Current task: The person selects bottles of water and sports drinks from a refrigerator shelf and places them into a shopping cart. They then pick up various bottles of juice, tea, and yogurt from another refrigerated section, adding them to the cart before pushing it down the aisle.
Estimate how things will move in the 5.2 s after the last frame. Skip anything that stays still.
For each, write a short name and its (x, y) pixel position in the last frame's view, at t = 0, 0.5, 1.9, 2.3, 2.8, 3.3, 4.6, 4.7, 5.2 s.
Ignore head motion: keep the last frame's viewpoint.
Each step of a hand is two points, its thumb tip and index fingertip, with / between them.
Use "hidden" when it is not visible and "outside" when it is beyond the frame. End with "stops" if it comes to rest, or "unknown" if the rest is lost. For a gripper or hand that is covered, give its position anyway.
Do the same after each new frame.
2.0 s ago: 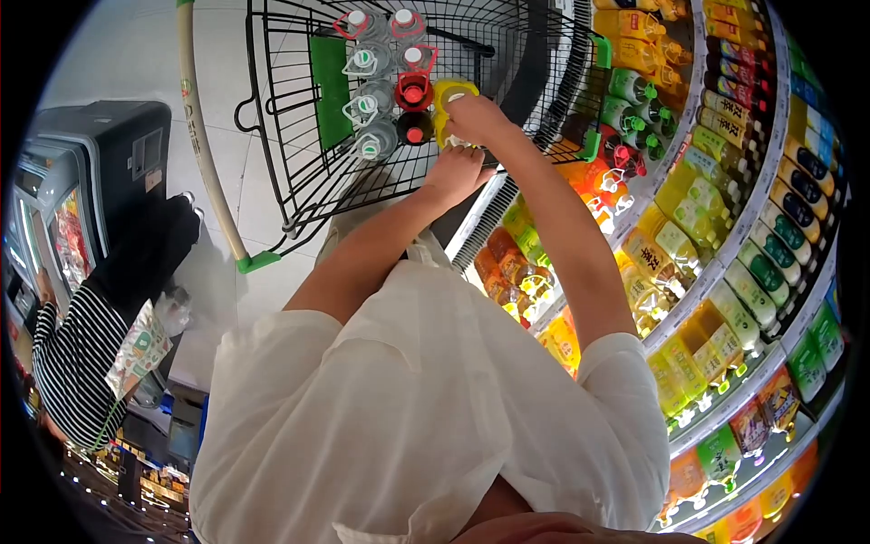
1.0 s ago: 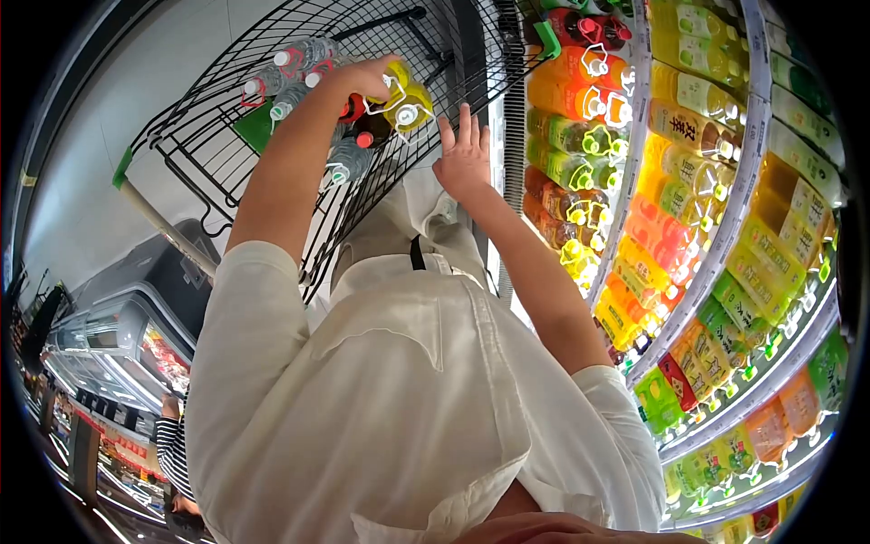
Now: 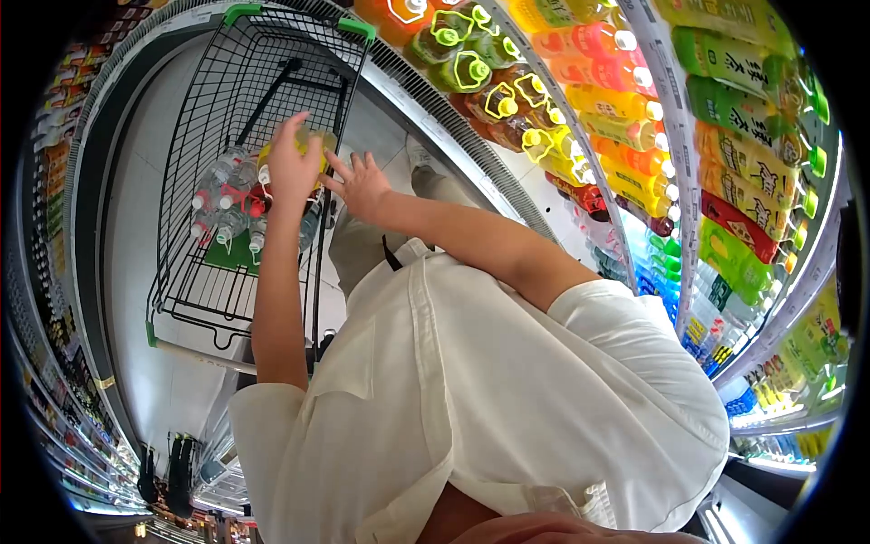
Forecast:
shopping cart with green trim: (258, 184) (271, 192) (271, 192) (271, 192) (271, 192) (271, 192) (271, 192) (273, 203) (269, 203)
yellow drink bottle with white cap: (273, 160) (289, 168) (289, 168) (289, 168) (289, 168) (297, 162) (281, 176) stops
brown tea bottle with yellow cap: (489, 103) (486, 102) (242, 146) (261, 153) (259, 151) (226, 163) stops
brown tea bottle with yellow cap: (514, 132) (506, 129) (502, 126) (500, 126) (501, 131) (380, 118) (257, 168) stops
left hand: (314, 136)/(308, 115) (486, 115)/(487, 107) (202, 132)/(218, 139) (228, 148)/(237, 161) (246, 156)/(248, 169) (268, 180)/(263, 182) (291, 221)/(266, 215) (314, 242)/(292, 234) (333, 246)/(321, 252)
right hand: (353, 203)/(330, 177) (537, 171)/(540, 154) (513, 160)/(524, 156) (511, 154)/(523, 152) (513, 143)/(530, 143) (371, 184)/(428, 174) (217, 198)/(219, 188) (257, 182)/(257, 167) (359, 155)/(345, 121)

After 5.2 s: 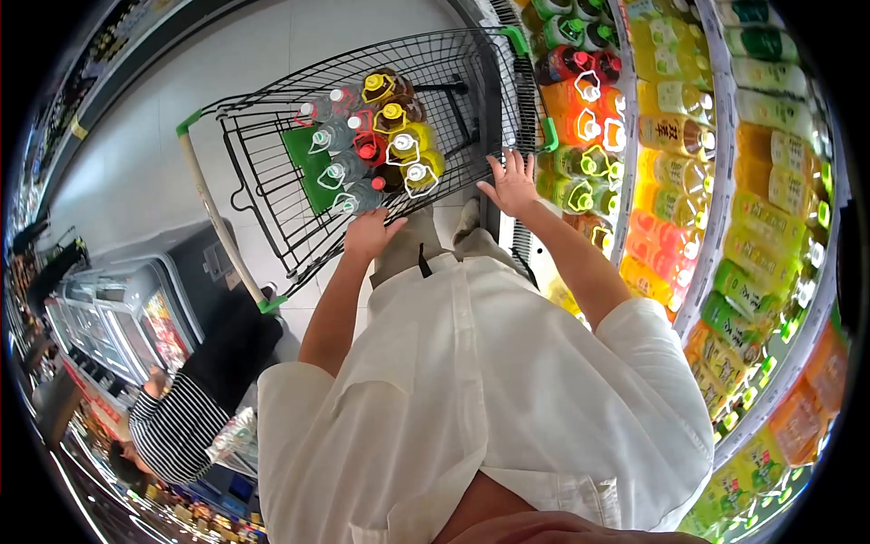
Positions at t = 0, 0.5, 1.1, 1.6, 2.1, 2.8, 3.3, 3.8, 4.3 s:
shopping cart with green trim: (367, 147) (367, 132) (362, 132) (375, 128) (371, 142) stops
green tea bottle with lime cap: (574, 162) (574, 162) (574, 162) (574, 162) (586, 174) (597, 200) (492, 129) (444, 131) (444, 156)
green tea bottle with lime cap: (571, 196) (571, 196) (571, 196) (593, 207) (594, 216) (595, 226) (597, 213) (599, 214) (618, 230)
left hand: (403, 221)/(384, 217) (401, 215)/(384, 214) (388, 217)/(377, 213) (413, 211)/(395, 213) (642, 213)/(651, 196) (672, 244)/(651, 238) (622, 172)/(579, 184) (471, 120)/(469, 141) (453, 153)/(447, 163)
right hand: (481, 183)/(494, 154) (482, 181)/(490, 154) (585, 243)/(597, 235) (605, 212)/(608, 216) (601, 244)/(606, 242) (598, 252)/(603, 251) (600, 239)/(605, 243) (610, 234)/(614, 238) (649, 247)/(653, 262)

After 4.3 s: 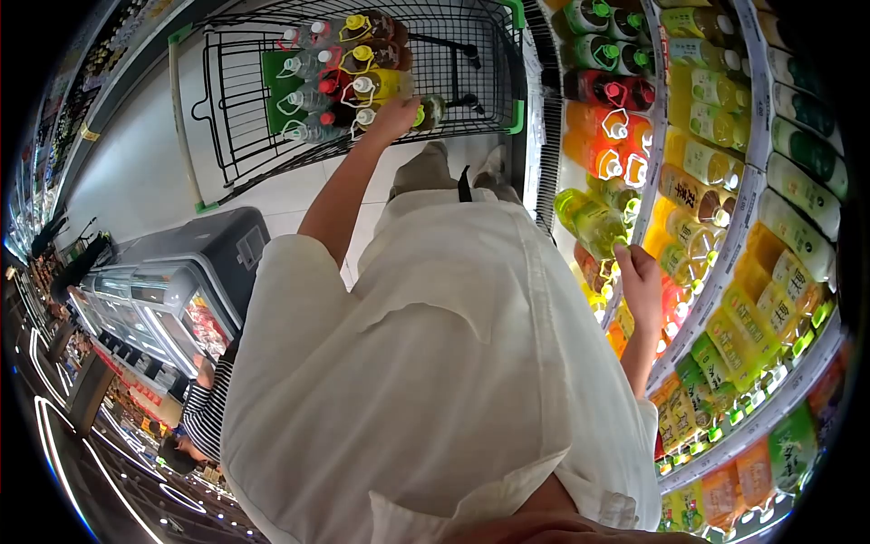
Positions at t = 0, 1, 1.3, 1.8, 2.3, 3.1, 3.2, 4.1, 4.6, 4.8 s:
green tea bottle with lime cap: (427, 113) (417, 115) (409, 117) (414, 107) stops
green tea bottle with lime cap: (590, 223) (414, 82) (411, 82) (407, 78) (432, 84) (413, 77) stops
orange drink bottle with white cap: (593, 124) (593, 124) (593, 124) (593, 124) (593, 124) (606, 126) (608, 124) outside (430, 43) (428, 43)
left hand: (419, 97)/(414, 109) (408, 128)/(400, 125) (403, 126)/(396, 119) (393, 84)/(384, 61) (417, 90)/(433, 67) (601, 130)/(604, 125) (610, 147)/(610, 141) outside/(462, 3) (426, 32)/(419, 36) (421, 35)/(412, 44)
right hand: (621, 246)/(623, 268) (399, 95)/(413, 94) (390, 107)/(398, 102) (455, 131)/(450, 123) (579, 189)/(587, 182) (587, 187)/(593, 187) (585, 190)/(592, 191) (578, 175)/(585, 177) stops

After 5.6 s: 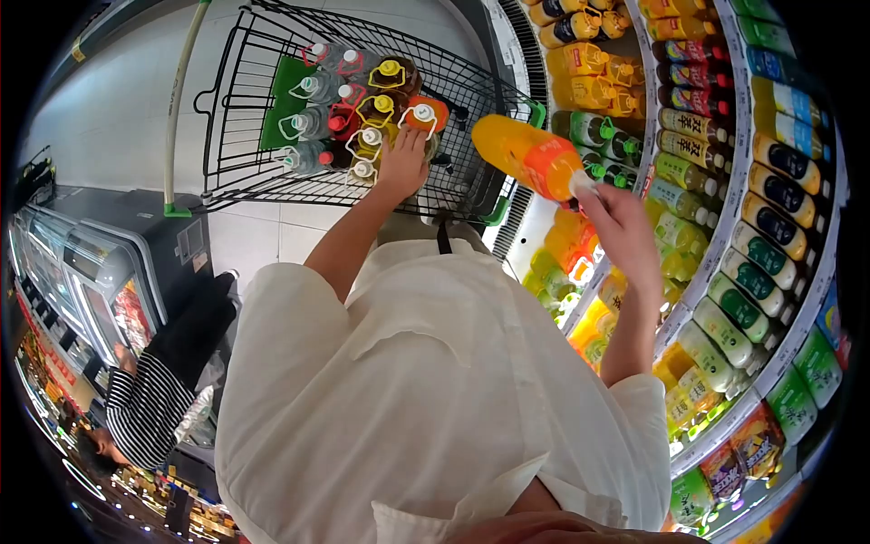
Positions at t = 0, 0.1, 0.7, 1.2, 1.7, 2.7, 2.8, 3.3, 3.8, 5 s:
shopping cart with green trim: (360, 120) (360, 120) (360, 120) (360, 120) (354, 120) (349, 104) (350, 98) (343, 86) (349, 75) (347, 86)
orange drink bottle with white cap: (530, 155) (504, 122) (445, 89) (429, 81) (387, 26) stops
green-label tea bottle with green cap: (582, 128) (582, 128) (582, 128) (582, 128) (582, 128) (582, 128) (582, 128) (582, 128) (582, 128) (598, 155)
green-label tea bottle with green cap: (598, 169) (598, 169) (598, 169) (598, 169) (598, 169) (598, 169) (598, 169) (598, 169) (598, 169) (602, 197)
left hand: (425, 162)/(423, 134) (423, 161)/(421, 133) (419, 164)/(417, 134) (420, 165)/(418, 134) (393, 179)/(385, 150) (390, 197)/(363, 182) (391, 191)/(364, 178) (398, 158)/(375, 150) (398, 141)/(378, 136) (610, 180)/(607, 175)
right hand: (580, 193)/(591, 215) (534, 142)/(549, 160) (423, 82)/(440, 87) (413, 76)/(429, 78) (486, 124)/(509, 100) (490, 157)/(527, 145) (504, 154)/(533, 142) (488, 297)/(489, 304) (545, 246)/(544, 242) (578, 205)/(582, 206)

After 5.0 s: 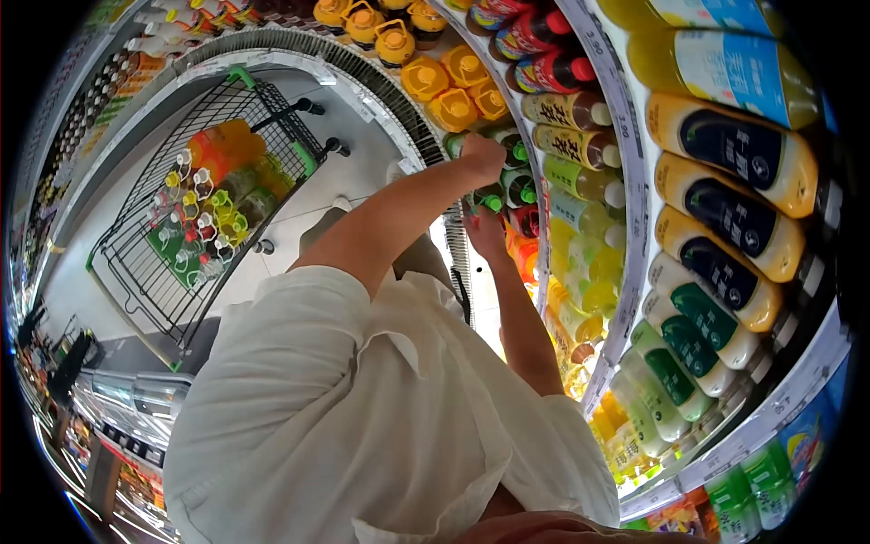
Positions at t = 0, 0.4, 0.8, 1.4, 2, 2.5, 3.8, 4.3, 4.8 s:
shopping cart with green trim: (211, 211) (211, 211) (211, 211) (211, 211) (211, 211) (211, 211) (194, 220) (204, 215) (205, 203)
green-label tea bottle with green cap: (462, 146) (431, 179) (255, 227) (248, 165) (271, 183) (272, 182) (248, 169) stops
green-label tea bottle with green cap: (485, 197) (491, 194) (479, 185) (477, 188) (449, 195) (217, 179) (226, 145) stops
left hand: (489, 170)/(487, 163) (463, 205)/(442, 204) (197, 264)/(229, 289) (195, 166)/(214, 176) (234, 195)/(256, 193) (241, 199)/(258, 193) (240, 244)/(235, 236) (250, 245)/(248, 239) (248, 232)/(247, 228)
right hand: (463, 219)/(474, 215) (465, 216)/(470, 207) (465, 213)/(473, 209) (465, 210)/(474, 208) (454, 185)/(463, 204) (177, 208)/(194, 223) (253, 188)/(251, 152) (279, 189)/(318, 142) (312, 180)/(327, 156)

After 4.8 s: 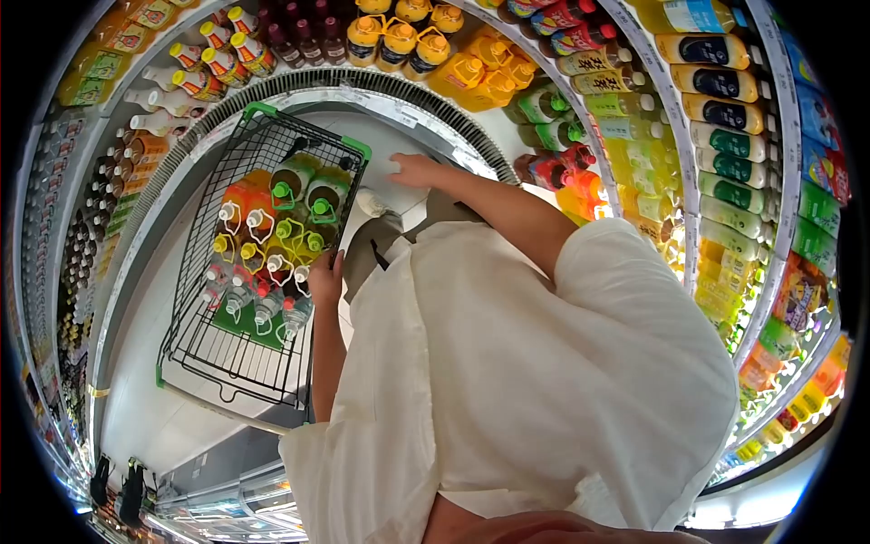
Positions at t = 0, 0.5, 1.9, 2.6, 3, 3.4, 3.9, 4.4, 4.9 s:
mango juice bottle with dark label: (428, 53) (428, 53) (415, 42) (361, 41) (221, 140) (227, 174) (228, 176) (208, 192) (215, 184)
mango juice bottle with dark label: hidden hidden (451, 45) (451, 58) (432, 62) (427, 60) (287, 87) (196, 169) (224, 159)
left hand: (341, 253)/(335, 251) (331, 244)/(327, 245) (434, 28)/(422, 33) (357, 8)/(338, 65) (183, 124)/(210, 147) (194, 177)/(214, 179) (201, 189)/(218, 183) (181, 213)/(195, 206) (188, 203)/(204, 194)
right hand: (388, 181)/(389, 158) (449, 113)/(450, 112) (463, 30)/(454, 40) (454, 34)/(449, 47) (454, 38)/(454, 50) (455, 39)/(453, 50) (322, 24)/(340, 36) (186, 166)/(203, 162) (220, 167)/(222, 169)

